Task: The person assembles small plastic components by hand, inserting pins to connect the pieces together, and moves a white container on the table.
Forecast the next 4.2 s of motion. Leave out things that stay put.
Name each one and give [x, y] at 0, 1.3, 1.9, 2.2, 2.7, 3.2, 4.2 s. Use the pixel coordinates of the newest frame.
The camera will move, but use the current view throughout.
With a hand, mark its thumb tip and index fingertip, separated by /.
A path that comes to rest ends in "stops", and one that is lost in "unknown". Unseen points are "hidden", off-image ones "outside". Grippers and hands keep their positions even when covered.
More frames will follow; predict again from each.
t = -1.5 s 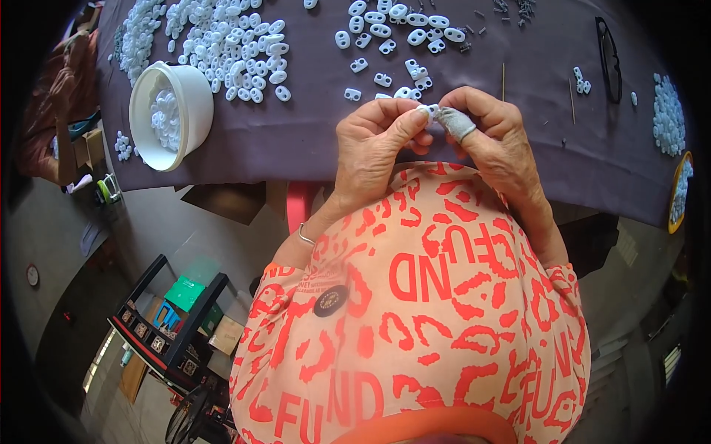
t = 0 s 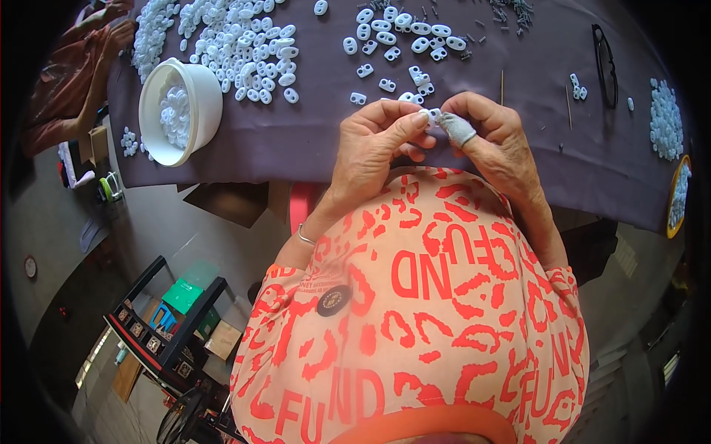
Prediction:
white oval two-hole plastic shell: [429, 120] [429, 127] [421, 115] [428, 117] [433, 130] [433, 135] [430, 141]
small white plastic insert with pin: [437, 115] [436, 124] [427, 112] [433, 116] [437, 129] [437, 133] [432, 141]
left hand: [416, 113]/[420, 113] [421, 124]/[423, 120] [407, 111]/[410, 107] [413, 113]/[416, 111] [420, 122]/[424, 122] [424, 129]/[427, 133] [423, 134]/[424, 139]
right hand: [448, 124]/[441, 119] [442, 127]/[439, 133] [438, 124]/[435, 109] [432, 138]/[438, 111] [430, 147]/[447, 131] [430, 152]/[448, 139] [421, 155]/[442, 146]

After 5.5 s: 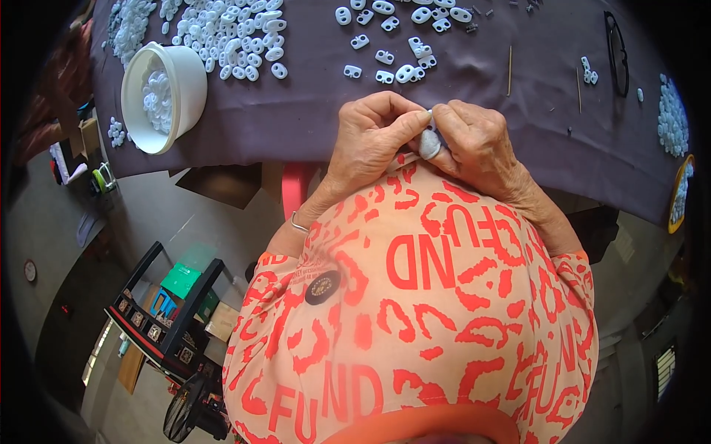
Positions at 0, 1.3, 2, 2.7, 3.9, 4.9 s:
white oval two-hole plastic shell: [430, 120] [431, 111] [429, 109] [431, 114] [342, 79] [342, 79]
small white plastic insert with pin: [433, 120] [434, 112] [432, 110] [441, 103] [434, 92] [439, 93]
left hand: [422, 112]/[424, 118] [422, 106]/[426, 108] [424, 108]/[426, 108] [421, 104]/[425, 110] [417, 101]/[419, 100] [428, 101]/[421, 103]
right hand: [423, 134]/[445, 127] [428, 129]/[440, 117] [425, 127]/[437, 117] [451, 103]/[444, 109] [441, 101]/[435, 101] [448, 103]/[440, 100]

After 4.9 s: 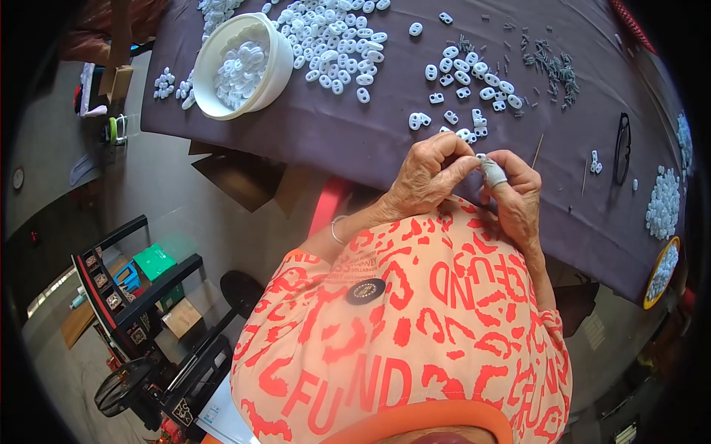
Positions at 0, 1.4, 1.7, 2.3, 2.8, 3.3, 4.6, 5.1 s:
white oval two-hole plastic shell: [363, 95] [406, 104] [411, 109] [420, 111] [439, 141] [459, 160] stops
small white plastic insert with pin: [481, 159] [499, 161] [497, 163] [498, 164] [491, 158] [468, 151] [476, 154] [472, 156]
left hand: [472, 162]/[466, 163] [399, 111]/[395, 104] [378, 115]/[376, 108] [418, 116]/[412, 107] [439, 144]/[441, 128] [453, 154]/[455, 148] stops
right hand: [485, 169]/[480, 164] [505, 168]/[498, 162] [503, 168]/[497, 163] [504, 170]/[498, 165] [496, 166]/[490, 161] [476, 156]/[467, 157] [481, 161]/[474, 161] [476, 165]/[472, 160]

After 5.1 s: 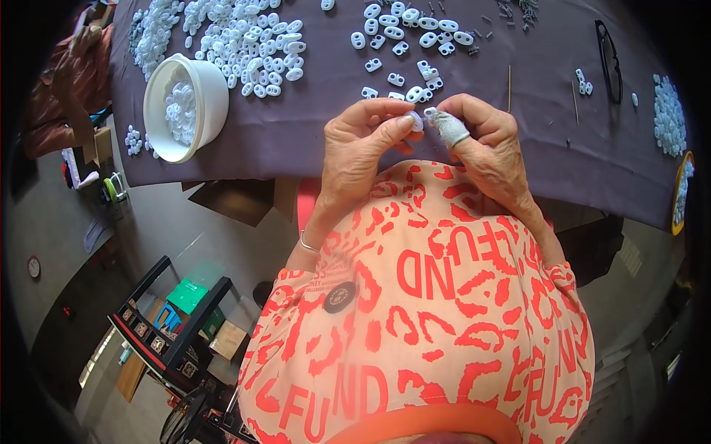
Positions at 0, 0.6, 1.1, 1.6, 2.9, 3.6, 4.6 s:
white oval two-hole plastic shell: [414, 121] [414, 124] [413, 127] [414, 127] [419, 132] [426, 136] [429, 133]
small white plastic insert with pin: [430, 113] [426, 117] [422, 122] [423, 124] [424, 129] [430, 129] [432, 130]
left hand: [404, 120]/[407, 107] [406, 121]/[408, 112] [406, 128]/[407, 116] [408, 126]/[407, 117] [414, 135]/[413, 124] [420, 125]/[421, 127] [414, 128]/[419, 130]
right hand: [438, 122]/[433, 118] [434, 124]/[428, 122] [432, 129]/[423, 130] [438, 134]/[434, 128] [436, 136]/[429, 141] [450, 136]/[440, 132] [433, 150]/[438, 125]

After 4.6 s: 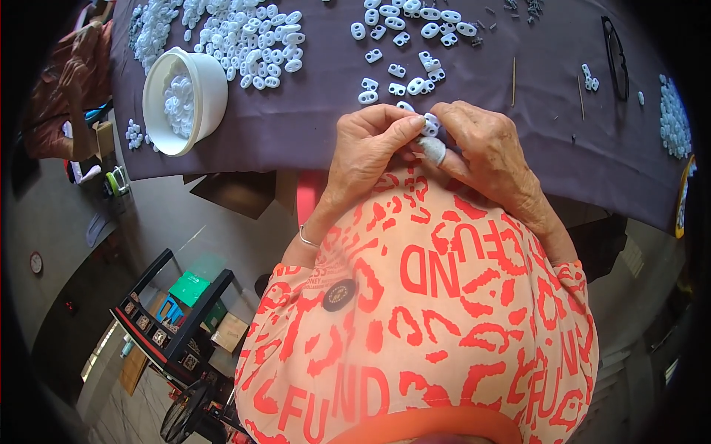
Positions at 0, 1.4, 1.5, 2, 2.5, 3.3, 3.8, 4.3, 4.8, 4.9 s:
white oval two-hole plastic shell: [430, 125] [429, 139] [429, 139] [427, 143] [428, 140] [427, 144] [426, 144] [426, 134] stops
small white plastic insert with pin: [433, 122] [433, 137] [432, 138] [430, 142] [430, 139] [429, 143] [429, 139] stops
left hand: [415, 121]/[420, 123] [420, 135]/[426, 138] [418, 136]/[424, 139] [418, 138]/[421, 141] [422, 141]/[424, 140] [422, 145]/[424, 145] [420, 143]/[423, 145] [412, 130]/[420, 132] stops
right hand: [434, 143]/[439, 118] [427, 156]/[444, 146] [425, 157]/[442, 147] [424, 156]/[437, 148] [430, 156]/[440, 143] [426, 156]/[440, 150] [425, 156]/[435, 150] [428, 151]/[431, 122] [430, 156]/[425, 134] [427, 152]/[424, 124]

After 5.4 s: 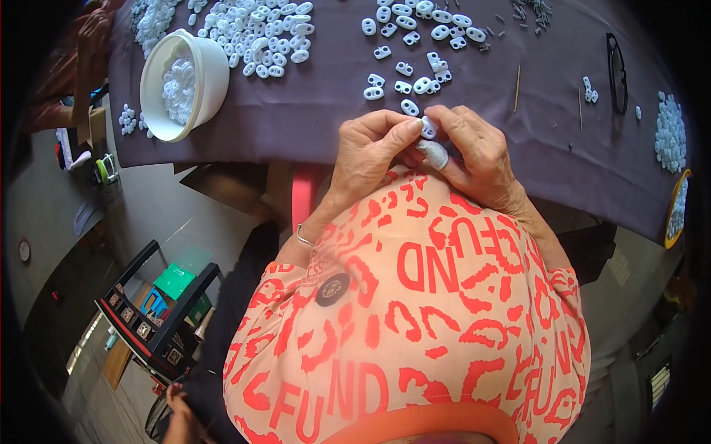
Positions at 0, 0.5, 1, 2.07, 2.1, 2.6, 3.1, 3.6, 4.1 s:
white oval two-hole plastic shell: [428, 128] [414, 118] [205, 97] hidden hidden hidden hidden hidden hidden
small white plastic insert with pin: [430, 128] [417, 117] [206, 97] hidden hidden hidden hidden hidden hidden
left hand: [413, 122]/[421, 130] [402, 116]/[407, 120] [196, 98]/[199, 97] [177, 77]/[166, 78] [175, 78]/[164, 79] [367, 66]/[360, 56] [432, 122]/[440, 116] [422, 155]/[422, 158] [416, 145]/[419, 150]
right hand: [431, 146]/[434, 111] [449, 140]/[442, 111] [459, 127]/[452, 113] [467, 112]/[460, 96] [465, 111]/[459, 95] [453, 110]/[451, 89] [435, 124]/[445, 91] [430, 165]/[432, 125] [427, 164]/[421, 112]

